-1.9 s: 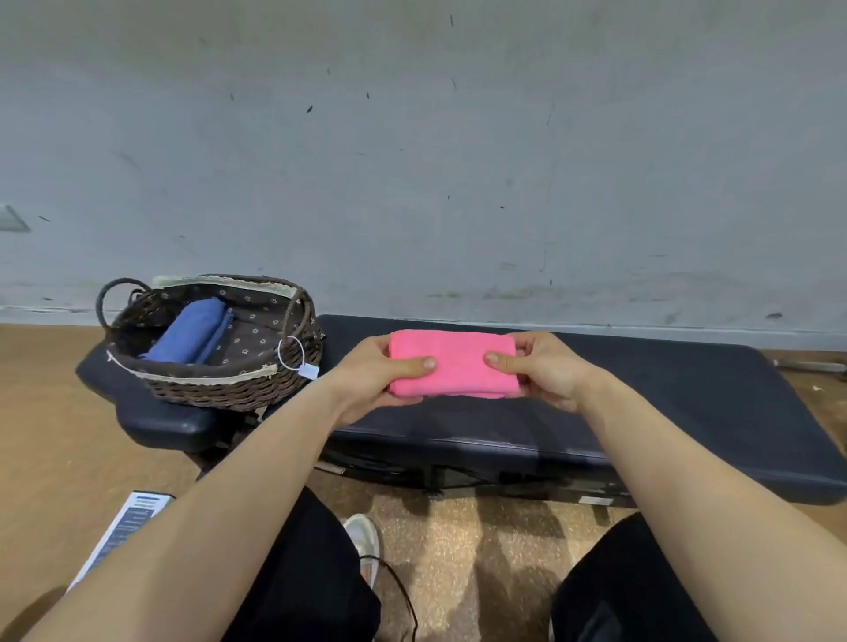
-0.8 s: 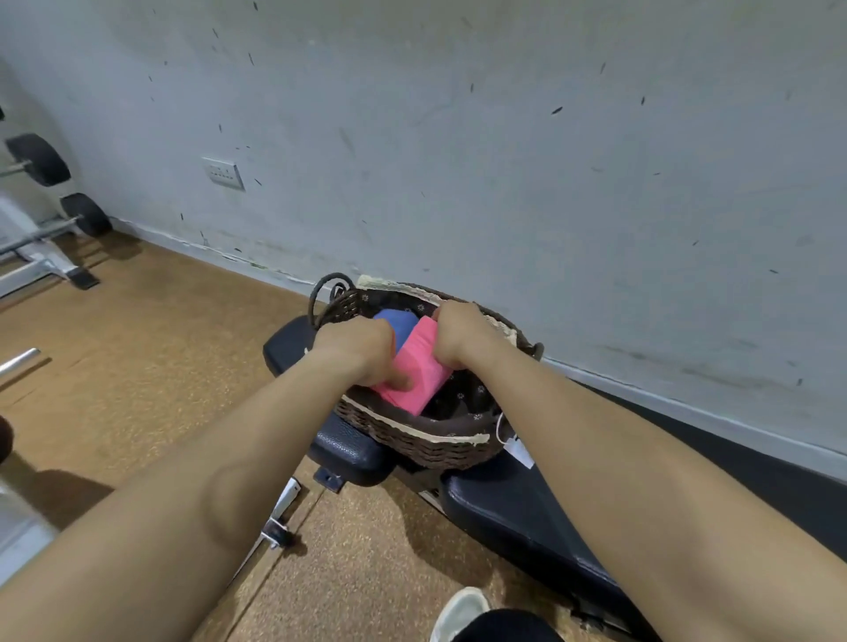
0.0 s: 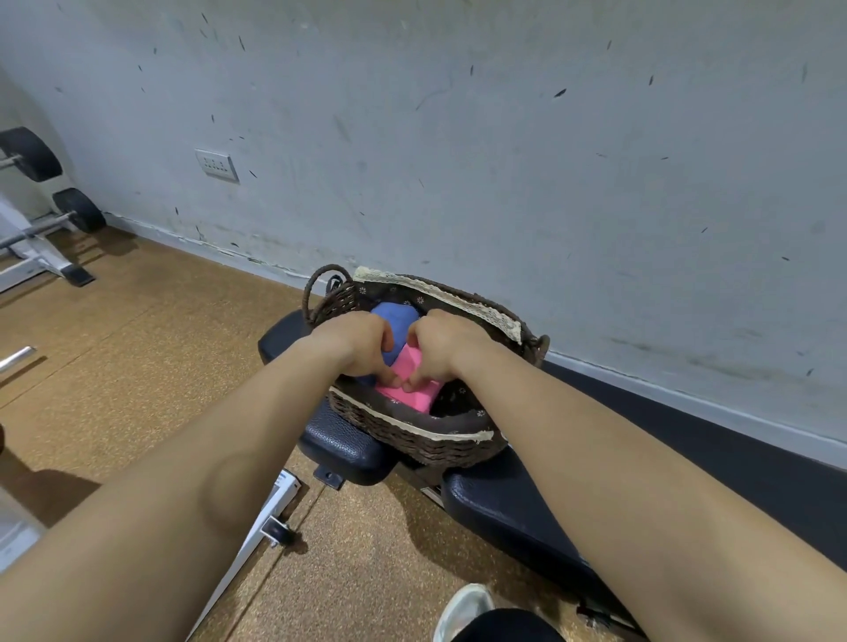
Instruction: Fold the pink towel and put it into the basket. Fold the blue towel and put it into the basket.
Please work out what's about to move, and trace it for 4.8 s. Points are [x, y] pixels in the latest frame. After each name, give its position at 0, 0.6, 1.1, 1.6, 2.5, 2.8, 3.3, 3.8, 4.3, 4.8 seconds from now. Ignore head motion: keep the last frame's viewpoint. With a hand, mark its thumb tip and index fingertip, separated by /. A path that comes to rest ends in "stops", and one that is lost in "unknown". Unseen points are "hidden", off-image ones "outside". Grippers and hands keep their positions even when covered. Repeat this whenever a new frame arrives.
folded pink towel: [413, 377] [434, 359] stops
left hand: [400, 389]/[386, 353] [450, 362]/[431, 339] [838, 536]/[778, 439] [844, 418]/[825, 377] unknown
right hand: [403, 391]/[416, 351] [576, 329]/[578, 277] outside outside unknown

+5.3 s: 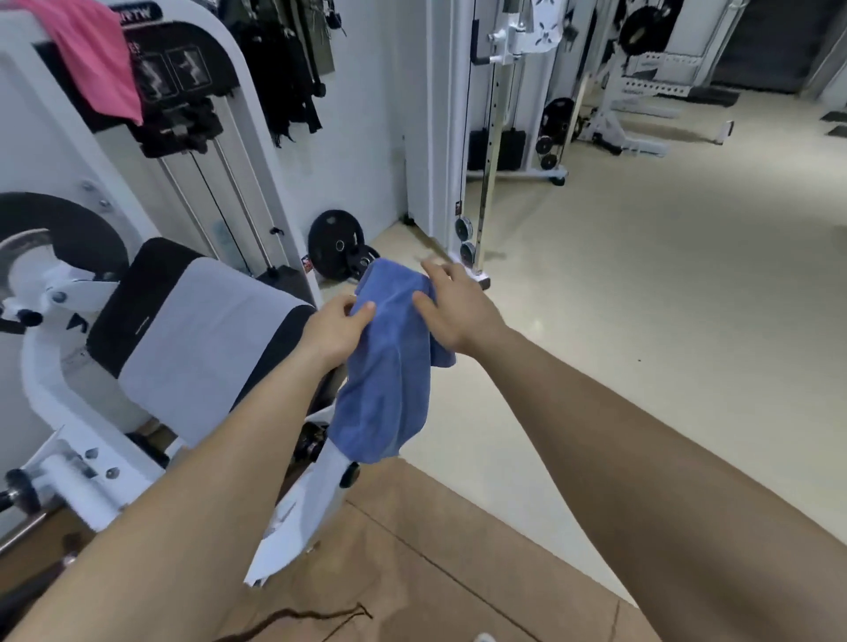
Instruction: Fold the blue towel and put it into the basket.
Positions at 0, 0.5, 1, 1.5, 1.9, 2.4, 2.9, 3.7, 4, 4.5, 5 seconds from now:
blue towel: [390, 355] [385, 343] [119, 506] outside hidden hidden hidden outside outside outside outside
left hand: [371, 298]/[369, 310] [323, 283]/[322, 280] outside unknown
right hand: [420, 290]/[427, 262] [397, 251]/[382, 253] outside unknown

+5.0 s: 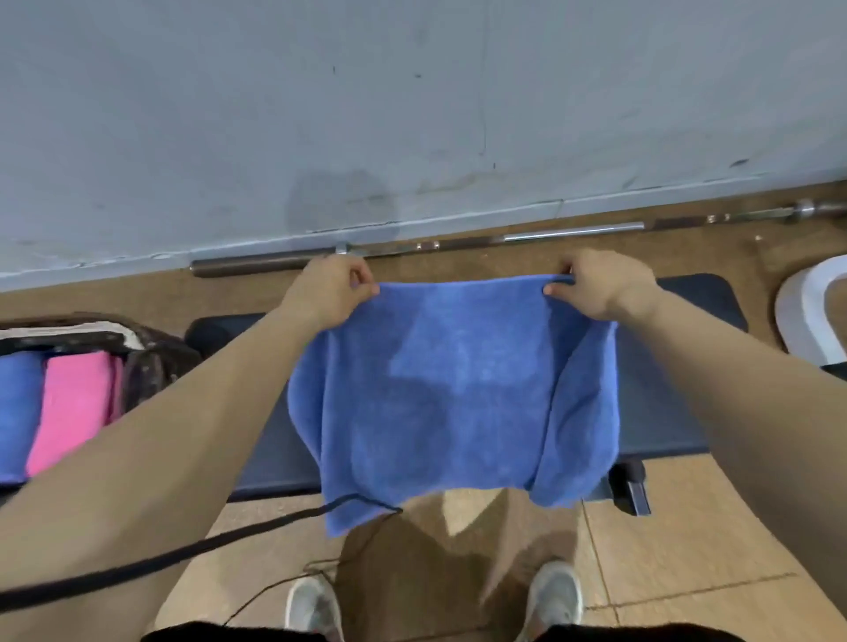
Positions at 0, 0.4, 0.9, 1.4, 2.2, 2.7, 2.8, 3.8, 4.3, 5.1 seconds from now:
blue towel: [454, 390] [453, 391] [448, 398] [459, 419] [437, 436] [421, 403] [424, 402] [517, 401] [534, 406] [527, 410]
left hand: [376, 291]/[368, 293] [389, 297]/[381, 300] [340, 388]/[332, 361] [332, 431]/[323, 403] [284, 447]/[281, 428] [517, 430]/[532, 407] [540, 427]/[547, 395] [626, 282]/[637, 287] [664, 283]/[673, 286] [390, 408]/[401, 383]
right hand: [545, 286]/[565, 287] [527, 289]/[538, 285] [484, 384]/[493, 354] [443, 455]/[436, 419] [434, 450]/[427, 415] [604, 432]/[608, 420] [599, 428]/[617, 422] [706, 411]/[702, 401] [717, 407]/[715, 387] [470, 399]/[467, 377]

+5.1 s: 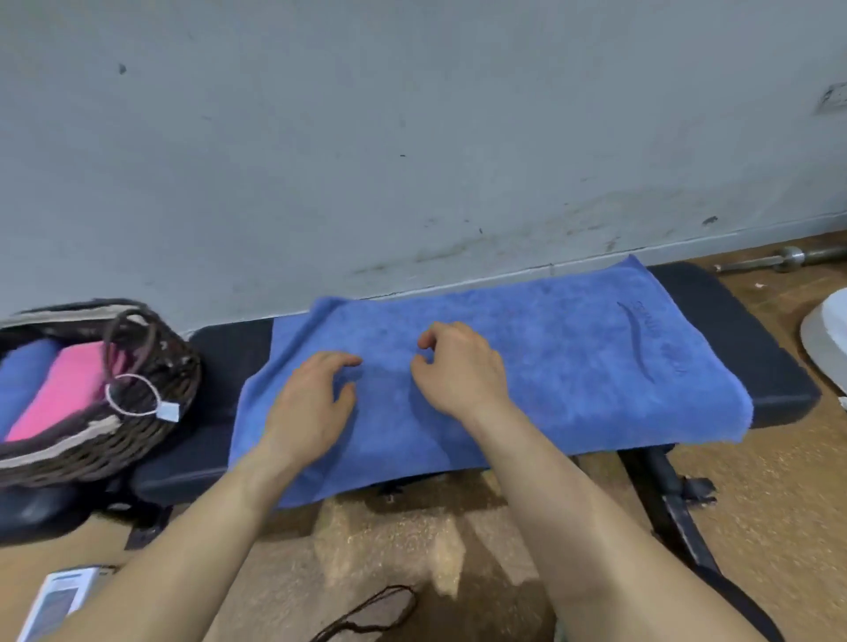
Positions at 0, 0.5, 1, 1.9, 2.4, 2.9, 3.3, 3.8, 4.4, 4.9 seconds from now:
blue towel: [490, 371] [446, 384] [450, 378] [466, 383] [525, 368] [514, 367] [557, 368] [566, 371] [579, 390] [536, 395]
left hand: [342, 390]/[355, 364] [234, 416]/[243, 403] [242, 319]/[244, 313] [276, 374]/[281, 351] [318, 320]/[334, 321] [460, 227]/[471, 230] [574, 209]/[576, 217] [603, 261]/[600, 261] [559, 332]/[561, 301] [510, 309]/[508, 306]
right hand: [422, 357]/[420, 342] [274, 458]/[267, 425] [282, 433]/[276, 418] [258, 409]/[298, 398] [399, 345]/[393, 344] [593, 351]/[599, 354] [717, 343]/[715, 367] [725, 374]/[718, 359] [590, 316]/[577, 321] [527, 307]/[520, 304]

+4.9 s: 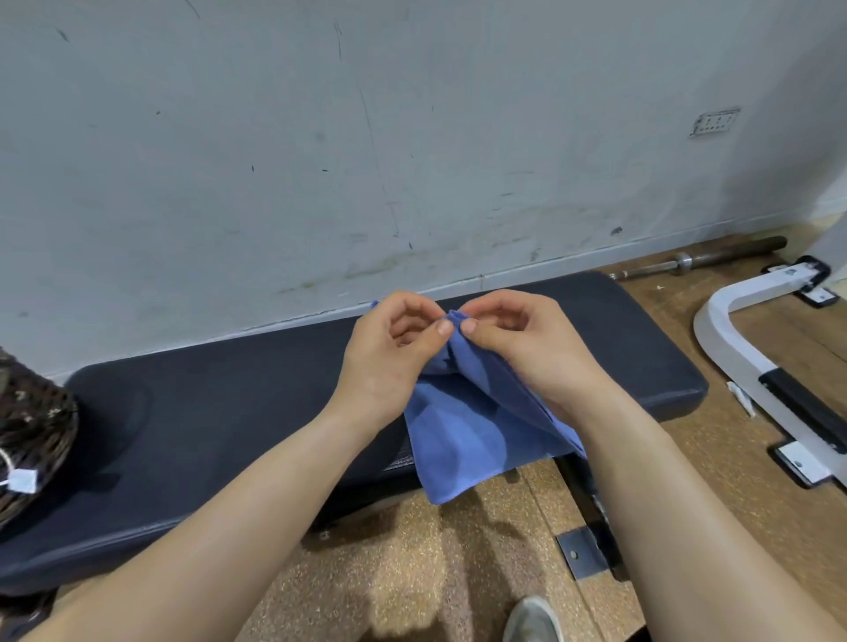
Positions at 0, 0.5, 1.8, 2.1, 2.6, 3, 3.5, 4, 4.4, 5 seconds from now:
blue towel: [476, 410] [472, 420] [305, 387] [292, 342] [284, 404] [293, 410] [287, 419] stops
left hand: [447, 325]/[444, 322] [458, 328]/[454, 321] [195, 270]/[190, 270] [206, 277]/[202, 280] [214, 447]/[207, 441] [224, 453]/[217, 455] [320, 369]/[305, 334] [291, 390]/[271, 348] [228, 413]/[197, 399] [235, 417]/[213, 422]
right hand: [464, 322]/[457, 319] [454, 336]/[455, 329] [433, 239]/[439, 236] [422, 251]/[426, 246] [460, 386]/[448, 383] [468, 396]/[450, 397] [327, 369]/[340, 326] [370, 381]/[386, 330] [349, 428]/[341, 384] [354, 453]/[347, 410]

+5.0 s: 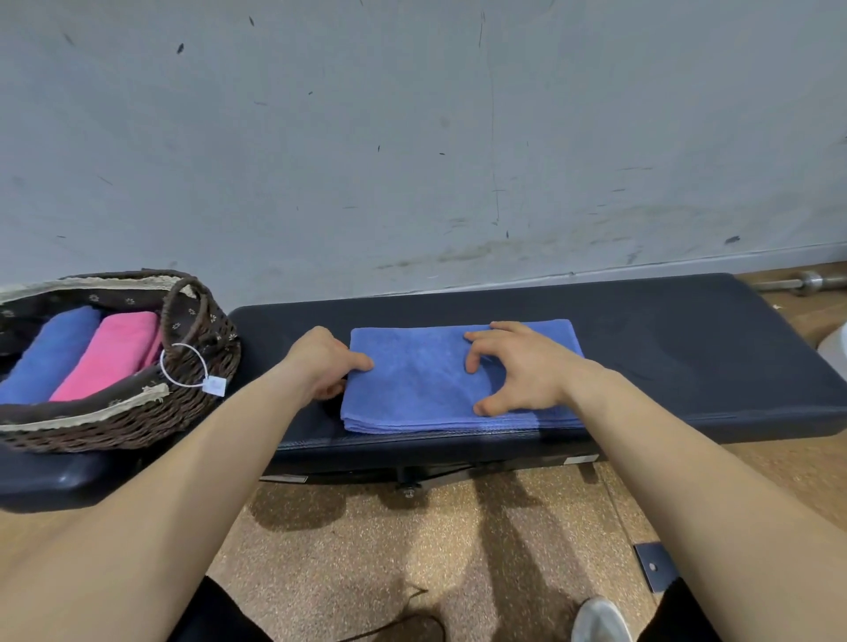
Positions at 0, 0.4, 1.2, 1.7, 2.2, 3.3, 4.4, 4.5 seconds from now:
blue towel: [457, 377] [449, 373] [488, 383] [500, 386] [481, 377] [473, 392] [467, 380] [466, 381]
left hand: [371, 364]/[354, 365] [375, 347]/[374, 345] [494, 328]/[491, 318] [531, 344]/[534, 354] [461, 355]/[459, 320] [459, 344]/[462, 338] [412, 356]/[418, 337] [412, 357]/[417, 338]
right hand: [477, 412]/[471, 374] [464, 412]/[459, 372] [538, 402]/[531, 341] [557, 364]/[544, 341] [499, 369]/[511, 323] [500, 344]/[504, 299] [514, 357]/[510, 338] [517, 359]/[512, 341]

